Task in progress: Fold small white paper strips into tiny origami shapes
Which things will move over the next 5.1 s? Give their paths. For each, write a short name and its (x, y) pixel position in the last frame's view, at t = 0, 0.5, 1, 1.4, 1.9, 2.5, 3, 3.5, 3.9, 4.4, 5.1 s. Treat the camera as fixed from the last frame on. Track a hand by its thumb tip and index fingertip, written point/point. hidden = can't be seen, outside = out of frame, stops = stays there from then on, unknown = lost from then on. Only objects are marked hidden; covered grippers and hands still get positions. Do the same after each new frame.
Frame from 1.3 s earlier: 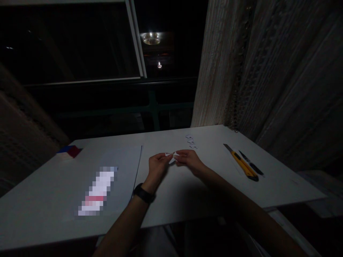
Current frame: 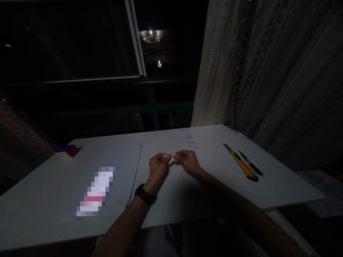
small white folded paper piece: (173, 158) (175, 161) (174, 162) (177, 164) (175, 156) (176, 159) (175, 159) (178, 162) (173, 155) (173, 159) (171, 155)
left hand: (172, 156)/(170, 157) (172, 156)/(175, 162) (178, 165)/(176, 163) (177, 161)/(177, 164) (173, 156)/(174, 157) (175, 157)/(177, 160) (176, 158)/(177, 160) (180, 165)/(174, 163) (176, 161)/(170, 155) (173, 158)/(170, 156) (172, 158)/(168, 151)
right hand: (173, 157)/(174, 155) (177, 157)/(176, 156) (176, 157)/(174, 157) (176, 156)/(174, 154) (177, 159)/(178, 160) (177, 161)/(179, 161) (176, 156)/(177, 152) (175, 157)/(176, 151) (176, 156)/(176, 151) (175, 160)/(176, 150) (173, 163)/(173, 148)

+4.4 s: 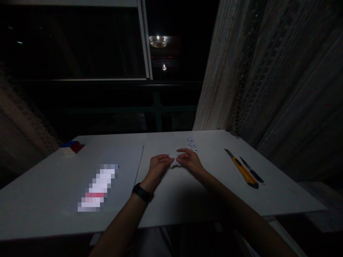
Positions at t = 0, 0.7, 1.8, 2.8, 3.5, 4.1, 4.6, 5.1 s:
right hand: (177, 162)/(178, 152) (174, 165)/(174, 150) (174, 163)/(172, 151) (177, 162)/(173, 156) (174, 166)/(175, 162) (177, 157)/(177, 160) stops

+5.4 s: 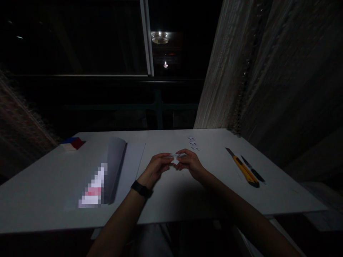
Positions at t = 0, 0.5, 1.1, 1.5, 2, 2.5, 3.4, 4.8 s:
left hand: (173, 161)/(172, 155) (174, 159)/(174, 154) (177, 158)/(176, 155) (175, 159)/(175, 153) (176, 158)/(173, 151) (176, 156)/(175, 155) (173, 154)/(174, 157) (174, 157)/(173, 163)
right hand: (178, 160)/(177, 154) (178, 159)/(177, 154) (179, 158)/(177, 156) (180, 158)/(178, 155) (176, 157)/(178, 154) (175, 158)/(178, 157) (177, 156)/(177, 159) (174, 155)/(176, 161)

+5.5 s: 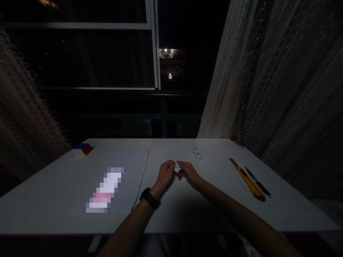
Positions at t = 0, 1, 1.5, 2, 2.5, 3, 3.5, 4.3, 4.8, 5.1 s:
left hand: (175, 163)/(174, 170) (179, 164)/(177, 171) (177, 162)/(177, 170) (176, 162)/(176, 171) (177, 163)/(179, 172) (178, 163)/(180, 171) (180, 165)/(182, 171) (181, 167)/(183, 172) (184, 172)/(183, 170) (186, 173)/(184, 167)
right hand: (179, 160)/(177, 168) (179, 164)/(180, 172) (179, 164)/(180, 171) (179, 164)/(181, 172) (179, 164)/(179, 166) (180, 165)/(181, 168) (180, 166)/(181, 169) (183, 162)/(184, 164) (181, 164)/(181, 164) (183, 164)/(184, 165)

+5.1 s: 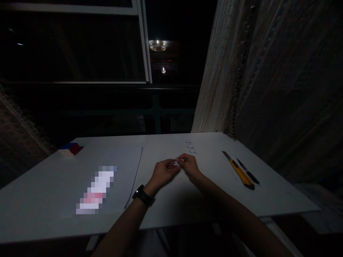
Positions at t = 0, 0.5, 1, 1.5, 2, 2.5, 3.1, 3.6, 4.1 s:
left hand: (180, 168)/(177, 162) (176, 163)/(174, 157) (174, 162)/(173, 157) (173, 162)/(172, 155) (174, 162)/(172, 157) (172, 160)/(171, 159) (174, 161)/(173, 159) stops

